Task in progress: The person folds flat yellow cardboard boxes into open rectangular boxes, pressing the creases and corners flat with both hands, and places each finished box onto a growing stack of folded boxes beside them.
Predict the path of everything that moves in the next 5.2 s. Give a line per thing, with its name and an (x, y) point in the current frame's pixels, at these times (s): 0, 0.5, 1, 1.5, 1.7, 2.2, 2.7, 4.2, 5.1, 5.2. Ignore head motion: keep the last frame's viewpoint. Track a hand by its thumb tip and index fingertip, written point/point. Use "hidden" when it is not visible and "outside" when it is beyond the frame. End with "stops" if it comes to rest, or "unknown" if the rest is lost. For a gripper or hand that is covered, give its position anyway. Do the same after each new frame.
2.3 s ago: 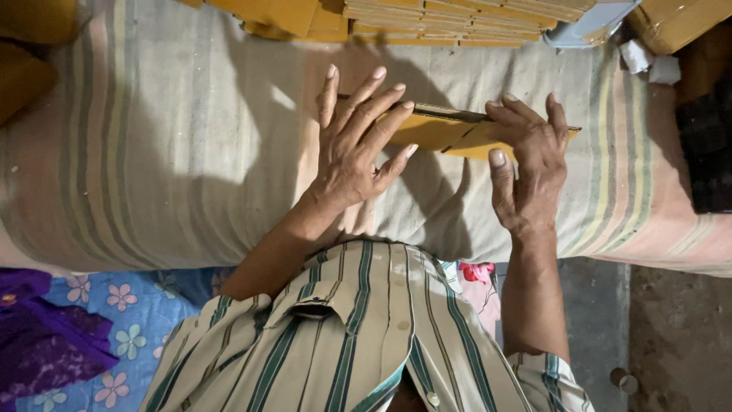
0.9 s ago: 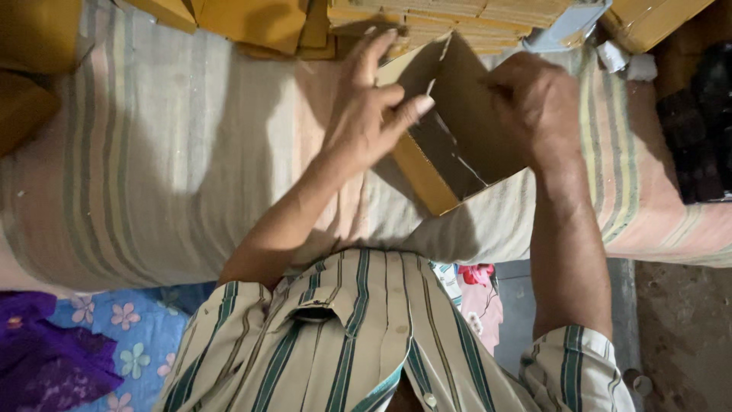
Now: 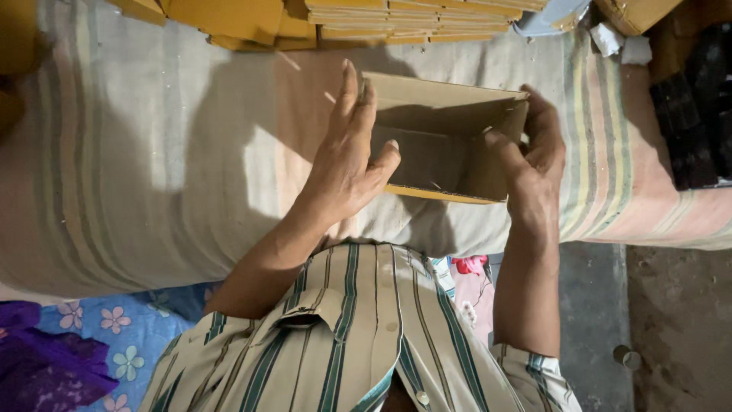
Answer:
yellow cardboard box: (440, 138) (419, 131) (423, 131) (415, 130) (415, 131) (413, 129) (415, 129) stops
left hand: (390, 144)/(364, 76) (375, 133)/(363, 77) (407, 175)/(400, 70) (384, 149)/(364, 99) (363, 169)/(339, 140) (372, 176)/(364, 154) (372, 139)/(332, 77) (360, 114)/(362, 87) (374, 105)/(368, 83) (390, 103)/(389, 83)
right hand: (503, 131)/(528, 85) (504, 105)/(532, 68) (493, 158)/(494, 138) (451, 187)/(464, 166) (441, 187)/(467, 178) (438, 193)/(461, 181) (461, 159)/(518, 128) (460, 136)/(496, 102) (434, 95)/(449, 91) (435, 98)/(446, 90)

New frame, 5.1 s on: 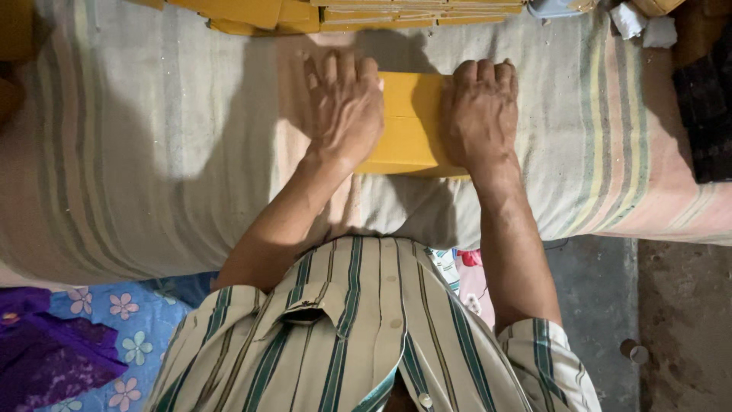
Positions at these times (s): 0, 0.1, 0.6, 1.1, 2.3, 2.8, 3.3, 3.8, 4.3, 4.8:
yellow cardboard box: (419, 121) (423, 121) (428, 123) (436, 123) (425, 125) (423, 125) (424, 126) (422, 127) (429, 127) (421, 125)
left hand: (380, 91)/(373, 68) (396, 90)/(395, 68) (414, 85)/(417, 81) (425, 87)/(425, 79) (400, 84)/(393, 83) (392, 85)/(388, 81) (398, 88)/(395, 87) (402, 87)/(395, 85) (400, 85)/(398, 79) (388, 89)/(385, 80)
right hand: (442, 81)/(458, 77) (442, 85)/(454, 75) (439, 76)/(450, 78) (489, 81)/(492, 76) (431, 83)/(448, 72) (444, 87)/(457, 76) (459, 78)/(466, 81) (453, 86)/(464, 83) (467, 86)/(475, 81) (453, 89)/(465, 77)

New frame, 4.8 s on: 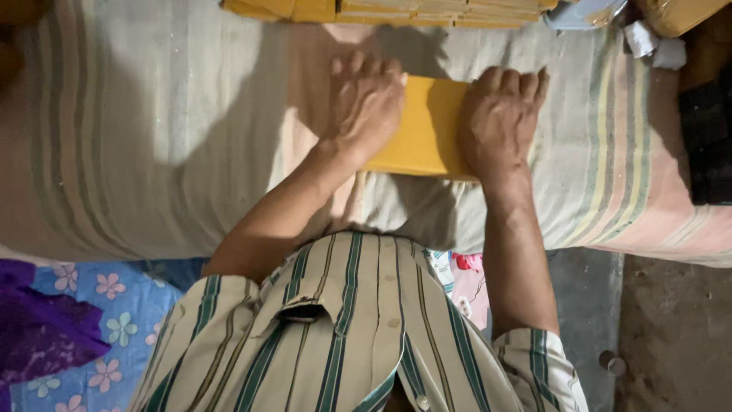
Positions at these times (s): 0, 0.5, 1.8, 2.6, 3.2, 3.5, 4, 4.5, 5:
left hand: (402, 86)/(399, 75) (414, 94)/(420, 75) (418, 103)/(419, 84) (401, 161)/(413, 110) (394, 150)/(422, 108) (374, 145)/(394, 102) (422, 149)/(394, 92) (412, 112)/(390, 63) (411, 90)/(391, 39)
right hand: (468, 91)/(480, 79) (454, 94)/(457, 97) (440, 125)/(470, 82) (433, 165)/(452, 108) (439, 160)/(452, 109) (438, 171)/(479, 115) (448, 146)/(484, 104) (456, 110)/(498, 71) (451, 94)/(490, 55)

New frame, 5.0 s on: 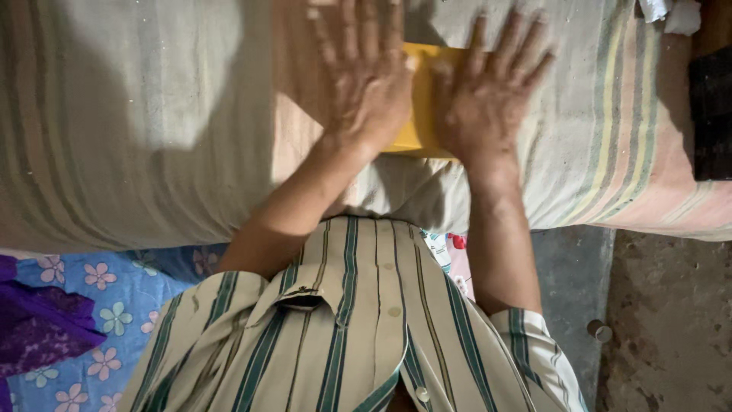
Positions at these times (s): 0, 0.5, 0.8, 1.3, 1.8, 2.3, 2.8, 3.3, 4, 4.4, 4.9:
left hand: (406, 60)/(384, 2) (413, 52)/outside (391, 52)/outside (363, 59)/outside (387, 65)/(370, 1) (389, 67)/(374, 5) (398, 65)/(382, 3) (407, 65)/(402, 5) (423, 63)/(411, 50) (426, 61)/(411, 50) (427, 66)/(431, 31)
right hand: (449, 65)/(492, 20) (439, 54)/(479, 8) (479, 52)/(526, 8) (487, 66)/(532, 24) (480, 73)/(528, 24) (464, 75)/(515, 26) (454, 75)/(500, 22) (441, 70)/(484, 19) (453, 52)/(466, 57) (453, 57)/(467, 61) (432, 99)/(483, 44)

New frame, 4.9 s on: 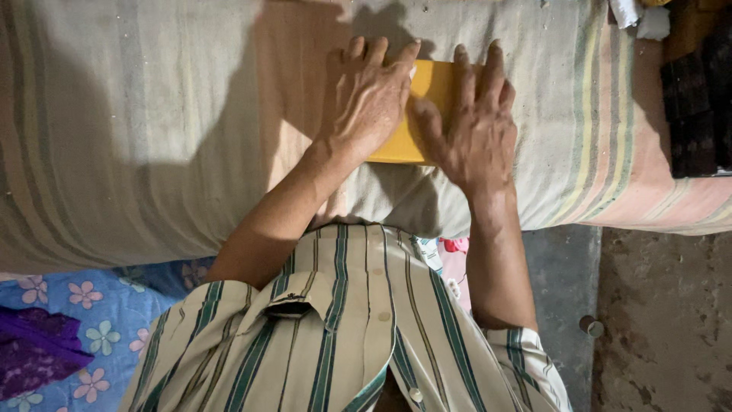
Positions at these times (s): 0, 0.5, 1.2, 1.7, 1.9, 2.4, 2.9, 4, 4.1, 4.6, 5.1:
yellow cardboard box: (421, 111) (420, 112) (418, 111) (416, 108) (416, 107) (418, 105) (419, 120) (419, 65) (418, 61) (421, 49) (417, 77)
left hand: (409, 75)/(412, 40) (388, 177)/(386, 88) (367, 134)/(374, 101) (391, 137)/(397, 102) (373, 136)/(382, 105) (380, 83)/(351, 76) (360, 101)/(358, 105) (345, 84)/(319, 32) (345, 72)/(329, 29) (356, 120)/(330, 29) (355, 106)/(334, 59)
right hand: (415, 107)/(463, 52) (418, 171)/(469, 81) (435, 172)/(465, 107) (425, 142)/(444, 105) (432, 143)/(444, 116) (458, 94)/(482, 94) (471, 110)/(463, 107) (450, 140)/(503, 78) (445, 139)/(495, 73) (449, 112)/(487, 66) (460, 152)/(476, 111)

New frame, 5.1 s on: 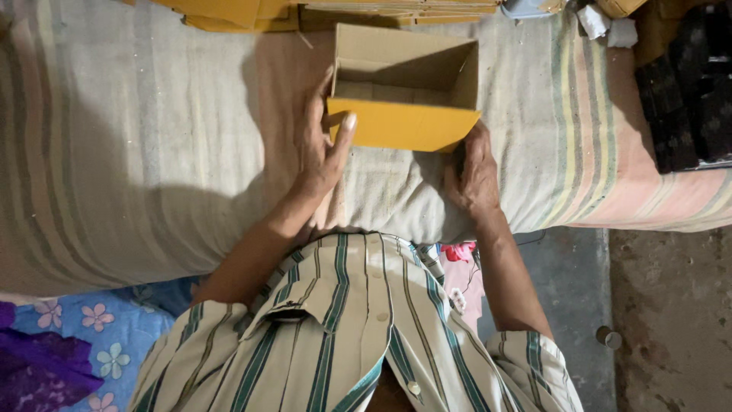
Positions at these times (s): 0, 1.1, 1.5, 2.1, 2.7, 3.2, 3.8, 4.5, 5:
yellow cardboard box: (405, 89) (407, 98) (408, 102) (403, 103) (396, 101) stops
left hand: (348, 118)/(327, 77) (314, 95)/(339, 72) (390, 143)/(372, 56) (397, 140)/(367, 62) (398, 152)/(368, 53) (398, 149)/(370, 56) (375, 127)/(335, 69) (350, 149)/(325, 99) (350, 136)/(359, 111)
right hand: (452, 159)/(464, 118) (503, 102)/(468, 76) (498, 104)/(466, 88) (485, 96)/(462, 78) (466, 105)/(464, 74) (447, 102)/(460, 71) (446, 105)/(470, 76) (429, 121)/(449, 79) (440, 110)/(447, 79)

